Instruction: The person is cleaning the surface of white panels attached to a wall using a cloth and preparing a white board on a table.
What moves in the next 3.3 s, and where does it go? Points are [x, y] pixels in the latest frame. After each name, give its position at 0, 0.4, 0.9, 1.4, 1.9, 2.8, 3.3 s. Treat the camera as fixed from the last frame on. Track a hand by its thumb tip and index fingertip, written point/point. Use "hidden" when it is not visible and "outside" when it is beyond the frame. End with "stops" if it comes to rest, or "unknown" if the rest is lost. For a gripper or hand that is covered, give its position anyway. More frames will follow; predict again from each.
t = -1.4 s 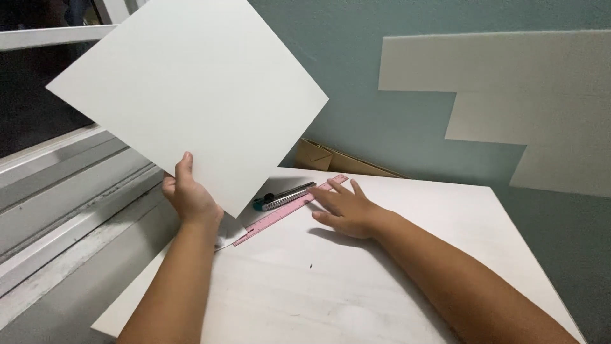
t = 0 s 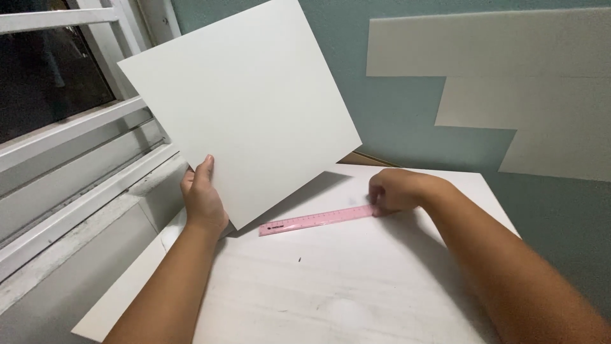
white square board: [241, 113] [242, 113] [248, 118] [244, 114] [260, 115] [299, 126] [313, 160]
pink plastic ruler: [327, 218] [354, 202] [361, 196] [372, 171] [382, 30] [412, 97] [382, 151]
left hand: [213, 148]/[213, 158] [215, 148]/[214, 159] [221, 152]/[220, 162] [219, 146]/[215, 159] [223, 143]/[221, 156] [242, 158]/[245, 168] [247, 183]/[243, 168]
right hand: [376, 215]/[373, 202] [395, 184]/[399, 172] [400, 176]/[412, 160] [426, 142]/[435, 129] [393, 139]/[392, 120] [387, 187]/[389, 185] [383, 221]/[383, 224]

